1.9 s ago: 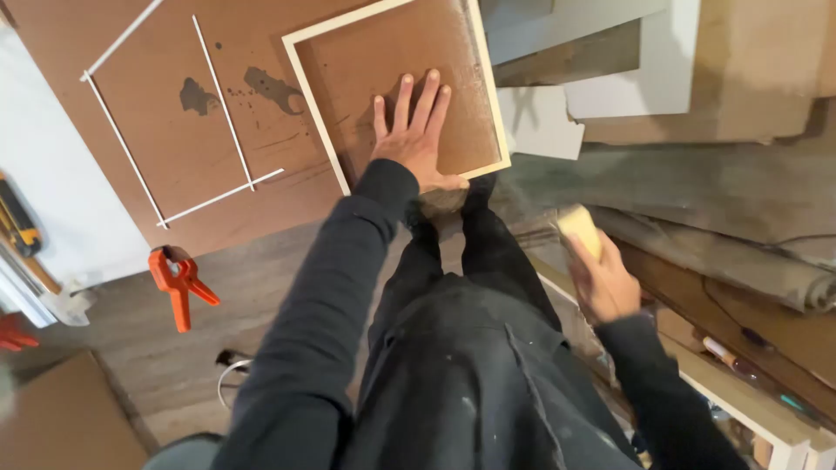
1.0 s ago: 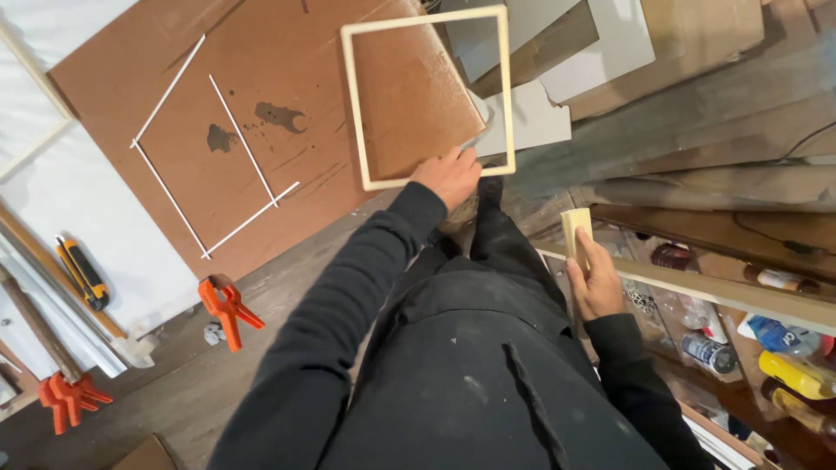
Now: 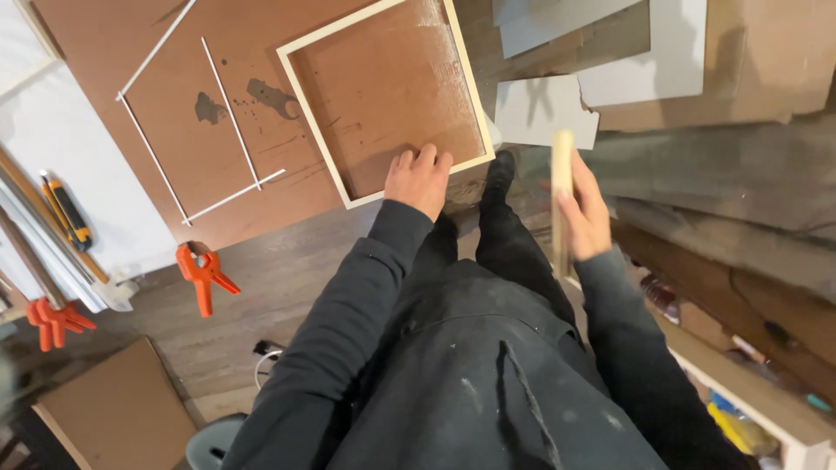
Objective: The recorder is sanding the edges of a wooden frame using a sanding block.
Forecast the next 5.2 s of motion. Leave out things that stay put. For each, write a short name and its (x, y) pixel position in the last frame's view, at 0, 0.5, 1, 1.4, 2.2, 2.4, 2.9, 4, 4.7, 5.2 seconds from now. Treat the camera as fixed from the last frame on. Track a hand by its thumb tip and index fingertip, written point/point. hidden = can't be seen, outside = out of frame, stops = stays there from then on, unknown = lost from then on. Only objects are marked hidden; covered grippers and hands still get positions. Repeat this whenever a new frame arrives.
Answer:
square wooden frame: (387, 99) (396, 97) (413, 103) (408, 100) (414, 106) (417, 111) (413, 104) (421, 126) (418, 125) (414, 115)
yellow sanding block: (562, 198) (502, 121) (494, 47) (498, 61) (517, 142) (495, 58) hidden (520, 139) (499, 77) (498, 89)
left hand: (437, 172)/(440, 167) (450, 169)/(451, 157) (480, 184)/(458, 92) (479, 181)/(457, 89) (477, 184)/(458, 89) stops
right hand: (559, 192)/(572, 149) (499, 105)/(497, 69) (495, 37)/outside (497, 56)/(494, 17) (514, 110)/(510, 75) (498, 23)/(492, 17) unknown

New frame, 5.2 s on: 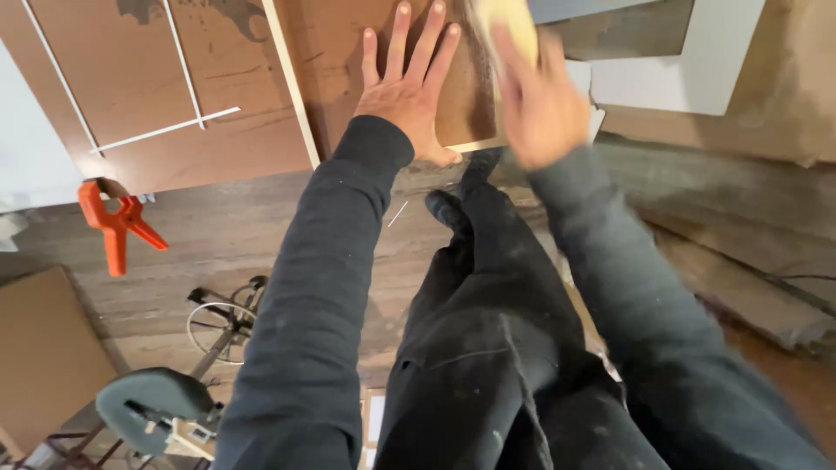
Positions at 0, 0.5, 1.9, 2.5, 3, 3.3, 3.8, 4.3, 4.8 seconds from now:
yellow sanding block: (509, 42) (515, 149) (519, 146) (519, 65) outside (520, 144) (508, 144) (507, 100) (504, 43)
left hand: (453, 167)/(450, 33) (456, 168)/(451, 36) (450, 177)/(450, 47) (455, 171)/(451, 42) (453, 173)/(451, 40) (451, 171)/(448, 38) (450, 175)/(446, 45) stops
right hand: (505, 90)/(497, 54) (516, 162)/(503, 121) (512, 144)/(506, 106) (517, 109)/(507, 68) (516, 30)/outside (515, 153)/(504, 110) (507, 142)/(498, 103) (500, 123)/(491, 82) (502, 90)/(496, 47)

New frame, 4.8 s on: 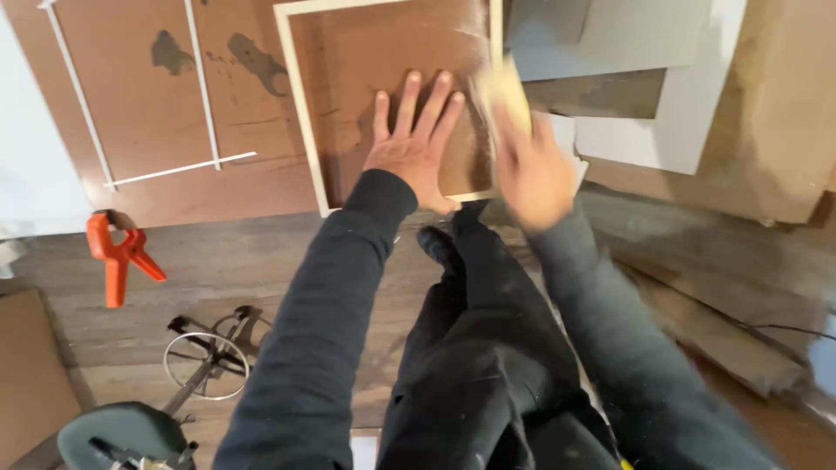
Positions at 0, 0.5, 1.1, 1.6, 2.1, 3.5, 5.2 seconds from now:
square wooden frame: (393, 101) (392, 102) (398, 112) (394, 99) (392, 98) (389, 93) (387, 117)
yellow sanding block: (507, 108) (513, 93) (502, 51) (506, 48) (509, 73) (510, 87) (487, 14)
right hand: (504, 148)/(500, 111) (507, 120)/(510, 84) (513, 13)/(509, 13) (526, 30)/outside (525, 54)/(515, 18) (527, 63)/(516, 31) outside

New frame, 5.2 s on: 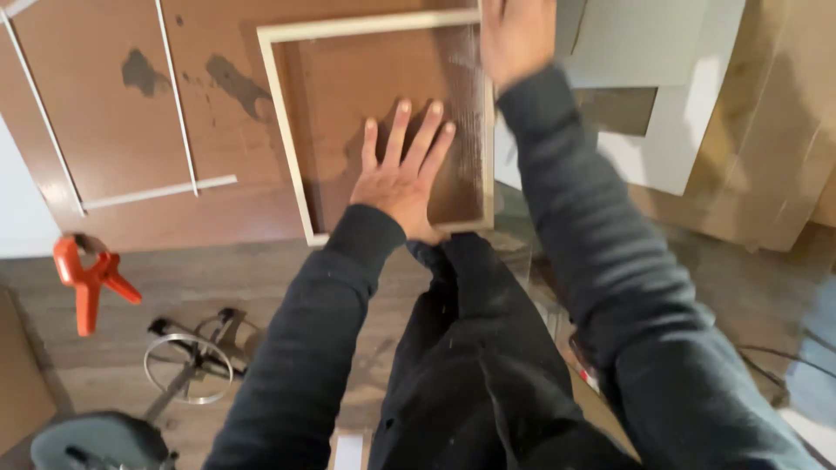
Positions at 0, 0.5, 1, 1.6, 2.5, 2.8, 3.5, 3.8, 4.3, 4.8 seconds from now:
square wooden frame: (383, 128) (386, 124) (385, 122) (382, 125) (374, 113) (372, 115) (380, 131) (375, 128) (339, 113) (386, 156)
yellow sanding block: (491, 23) (512, 53) (515, 60) (504, 154) (491, 91) (491, 82) (502, 209) (584, 237) (584, 313) (559, 310)
left hand: (444, 235)/(449, 119) (449, 236)/(454, 118) (443, 236)/(448, 120) (441, 231)/(448, 114) (436, 234)/(439, 115) (437, 234)/(439, 116) (438, 232)/(441, 115) (435, 243)/(432, 127) (274, 183)/(224, 160) (282, 192)/(263, 173)
right hand: outside (500, 85)/(502, 53) (502, 90)/(500, 68) (505, 177)/(494, 138) (506, 93)/(508, 51) (511, 82)/(509, 37) (519, 177)/(512, 128) (630, 216)/(578, 189) (590, 306)/(589, 270) (556, 315)/(562, 279)

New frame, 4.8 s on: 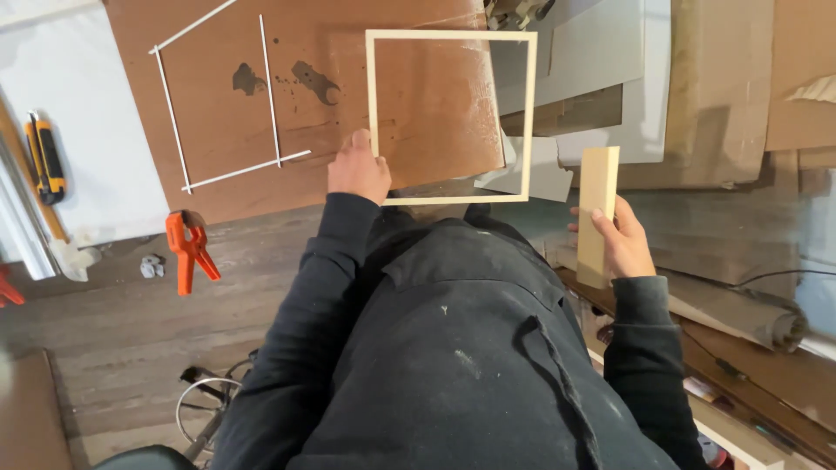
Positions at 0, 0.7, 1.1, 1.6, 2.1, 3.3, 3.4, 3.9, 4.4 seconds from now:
square wooden frame: (451, 117) (460, 55) (456, 70) (442, 98) (412, 100) (401, 97) (397, 99) (398, 100) (395, 93)
yellow sanding block: (597, 215) (542, 200) (482, 181) (442, 114) (436, 111) (444, 114) (424, 107) (386, 125) (387, 135)
left hand: (375, 156)/(363, 142) (404, 71)/(424, 33) (389, 83)/(414, 52) (374, 108)/(397, 77) (357, 98)/(347, 120) (355, 91)/(345, 118) (355, 89)/(346, 114) (353, 91)/(345, 117) (351, 90)/(351, 112)
right hand: (596, 215)/(592, 194) (546, 241)/(549, 209) (494, 227)/(495, 183) (433, 166)/(445, 128) (422, 154)/(431, 120) (424, 160)/(432, 133) (407, 156)/(415, 127) (392, 167)/(406, 137) (395, 172)/(400, 145)

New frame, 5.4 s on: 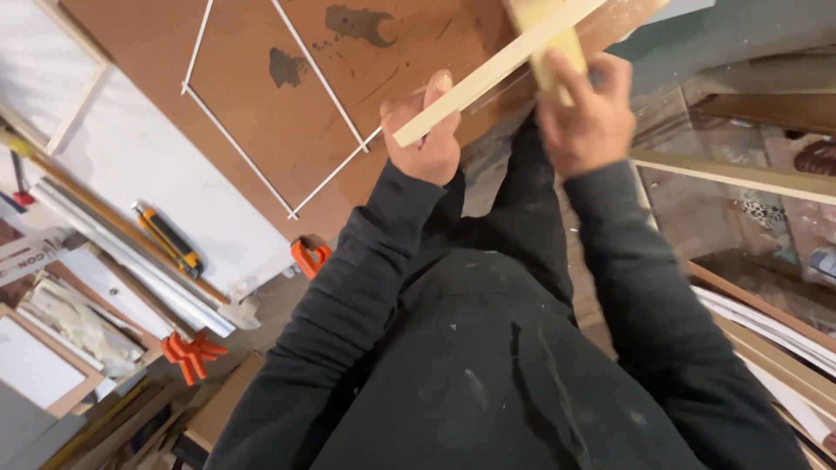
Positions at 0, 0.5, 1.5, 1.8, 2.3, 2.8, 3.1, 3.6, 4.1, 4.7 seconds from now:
square wooden frame: (499, 69) (529, 58) (510, 38) (531, 48) outside (457, 4) (454, 16) (438, 17) outside (429, 0)
yellow sanding block: (550, 42) outside (509, 20) (618, 17) (596, 18) (566, 25) (459, 130) (521, 54) (537, 37) (649, 40)
left hand: (444, 81)/(441, 118) (453, 93)/(445, 123) (431, 88)/(435, 120) (432, 84)/(436, 119) outside/(359, 35) outside/(346, 15) outside/(339, 13) outside/(336, 19) outside/(327, 23) outside/(335, 26)
right hand: (536, 108)/(538, 73) (566, 79)/(574, 38) (539, 91)/(540, 47) (619, 89)/(627, 46) (595, 97)/(595, 53) (557, 97)/(564, 53) (470, 187)/(470, 151) (534, 123)/(532, 86) (575, 88)/(556, 48) (688, 81)/(669, 44)

